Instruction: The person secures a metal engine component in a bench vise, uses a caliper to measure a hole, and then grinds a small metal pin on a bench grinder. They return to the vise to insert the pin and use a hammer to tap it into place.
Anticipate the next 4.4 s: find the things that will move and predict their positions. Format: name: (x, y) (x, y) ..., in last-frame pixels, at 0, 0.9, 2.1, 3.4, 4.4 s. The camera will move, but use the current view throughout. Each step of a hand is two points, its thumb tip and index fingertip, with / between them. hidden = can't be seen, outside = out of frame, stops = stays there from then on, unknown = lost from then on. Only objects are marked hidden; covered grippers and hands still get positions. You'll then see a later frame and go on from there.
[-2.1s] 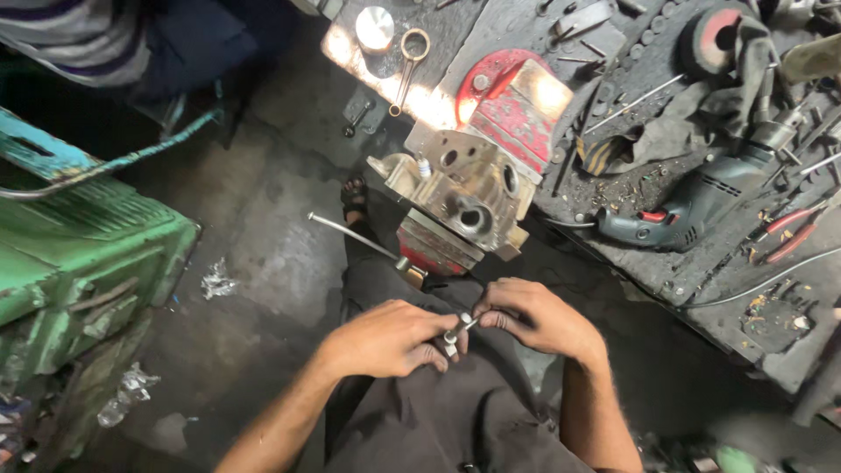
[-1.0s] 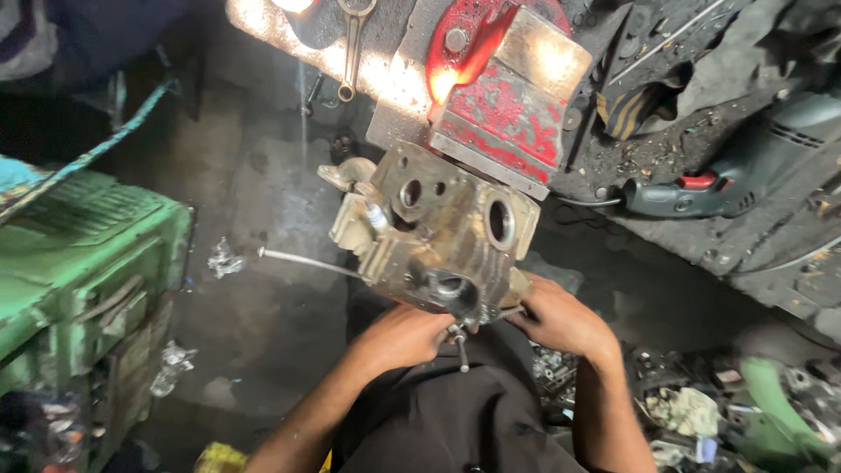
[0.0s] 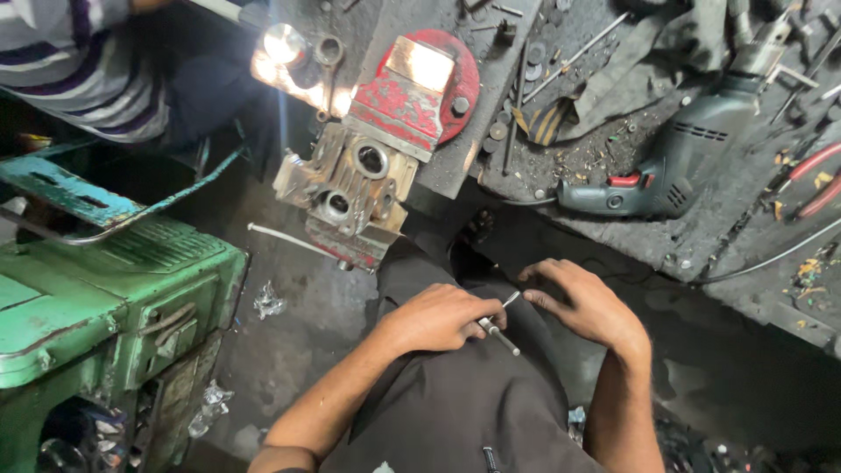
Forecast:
metal tap wrench: (489, 326) (539, 223) (610, 91) stops
left hand: (480, 339)/(498, 322) (549, 244)/(542, 198) (377, 265)/(358, 259) (384, 256)/(370, 265) (387, 237)/(367, 252)
right hand: (528, 296)/(527, 275) (561, 201)/(537, 189) outside outside outside

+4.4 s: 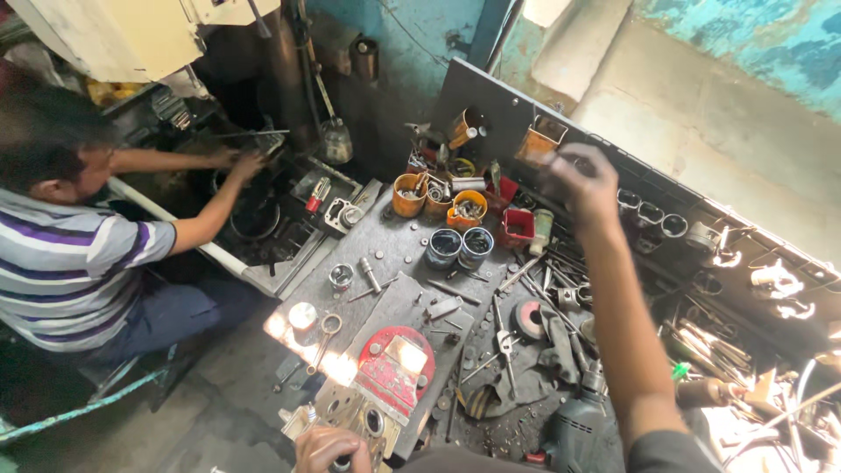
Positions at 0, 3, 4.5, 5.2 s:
left hand: (362, 429)/(350, 437) (276, 441)/(274, 435) outside outside

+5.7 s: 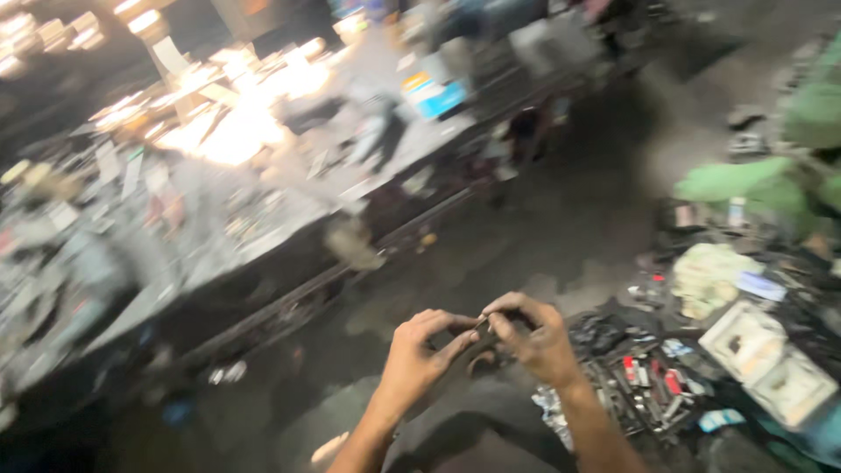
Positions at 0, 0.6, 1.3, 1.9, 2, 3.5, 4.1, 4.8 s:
small metal pin: (481, 319) (705, 182) (671, 17) outside outside outside outside outside
left hand: (474, 338)/(473, 320) (705, 191)/(702, 182) (678, 27)/(672, 33) outside/(663, 3) outside/(662, 0) outside outside outside
right hand: (494, 316)/(490, 310) (708, 182)/(709, 173) (682, 20)/(677, 17) outside outside outside outside outside

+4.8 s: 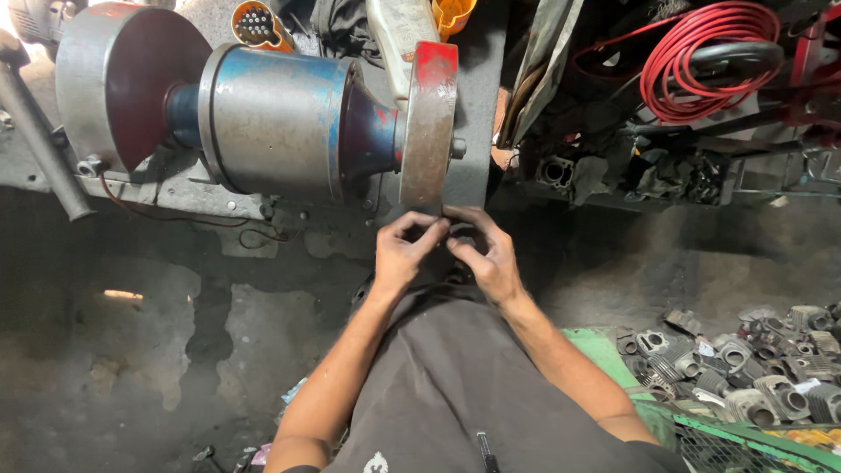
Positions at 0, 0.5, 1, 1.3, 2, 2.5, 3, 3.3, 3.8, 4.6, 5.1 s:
small metal pin: (444, 219) (441, 214) (442, 215) (456, 241) (457, 228) (443, 213) (437, 209) (437, 208) (439, 205) (462, 237) (448, 216)
left hand: (444, 225)/(442, 224) (440, 222)/(439, 220) (441, 223)/(440, 221) (451, 251)/(446, 242) (454, 245)/(455, 236) (440, 223)/(443, 220) (434, 218)/(437, 215) (433, 218)/(437, 212) (433, 216)/(435, 209) (442, 257)/(442, 233) (444, 227)/(447, 224)
right hand: (455, 245)/(449, 214) (447, 243)/(444, 209) (446, 245)/(444, 210) (466, 262)/(462, 237) (472, 265)/(464, 234) (460, 249)/(450, 211) (453, 249)/(443, 207) (451, 248)/(441, 204) (450, 248)/(442, 202) (477, 264)/(472, 238) (463, 233)/(453, 215)

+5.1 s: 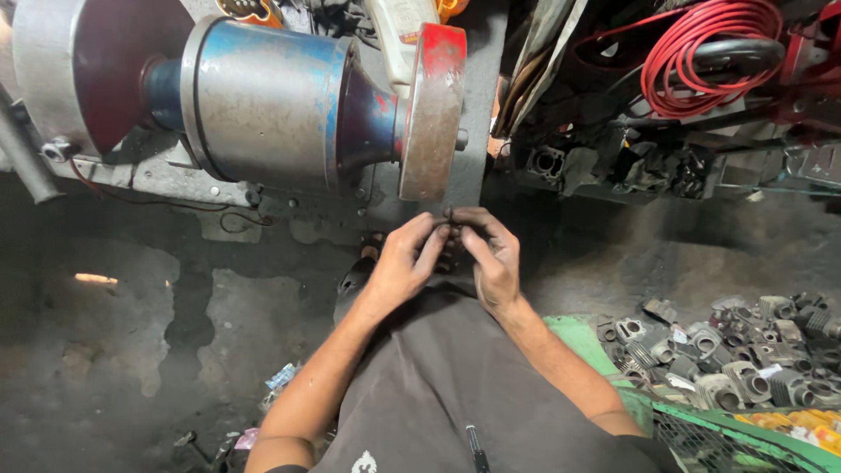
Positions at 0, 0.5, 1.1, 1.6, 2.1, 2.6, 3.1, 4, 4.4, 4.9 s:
small metal pin: (448, 218) (448, 216) (438, 207) (435, 205) (437, 206) (448, 222) (452, 226) (446, 221) (441, 207) (440, 204)
left hand: (445, 230)/(447, 227) (446, 232)/(447, 225) (433, 217)/(433, 210) (431, 215)/(430, 207) (431, 216)/(430, 208) (441, 235)/(441, 224) (449, 241)/(446, 225) (447, 237)/(446, 228) (437, 219)/(438, 211) (435, 216)/(435, 206)
right hand: (464, 236)/(454, 216) (453, 221)/(453, 217) (447, 218)/(442, 208) (441, 219)/(440, 207) (443, 218)/(440, 205) (459, 226)/(454, 218) (458, 233)/(459, 228) (455, 223)/(452, 222) (453, 221)/(446, 210) (449, 220)/(443, 205)

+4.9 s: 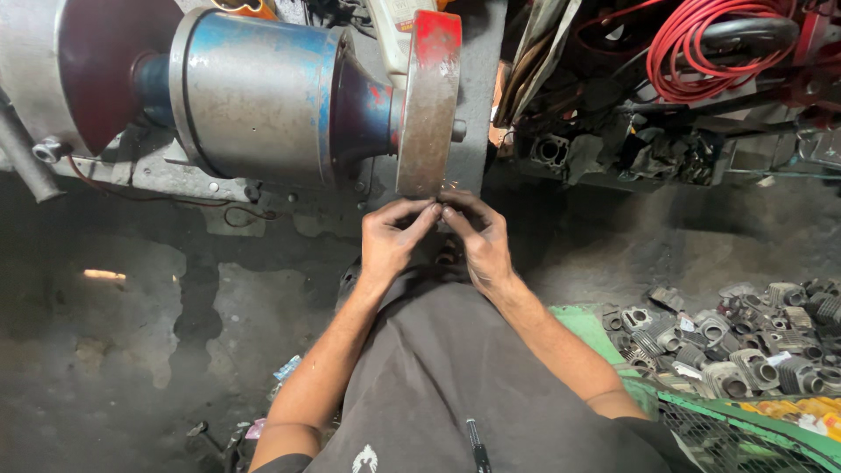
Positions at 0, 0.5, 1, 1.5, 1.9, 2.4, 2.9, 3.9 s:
small metal pin: (438, 198) (439, 198) (451, 222) (468, 241) (472, 252) (466, 242) (437, 198) (436, 197)
left hand: (433, 210)/(432, 201) (433, 210)/(433, 201) (445, 235)/(443, 221) (455, 255)/(452, 240) (456, 261)/(450, 247) (451, 262)/(444, 250) (439, 217)/(439, 211) (436, 210)/(435, 202)
right hand: (447, 214)/(441, 199) (446, 213)/(441, 198) (461, 236)/(457, 223) (474, 251)/(468, 242) (472, 259)/(466, 249) (467, 253)/(461, 247) (449, 212)/(442, 204) (444, 202)/(438, 196)

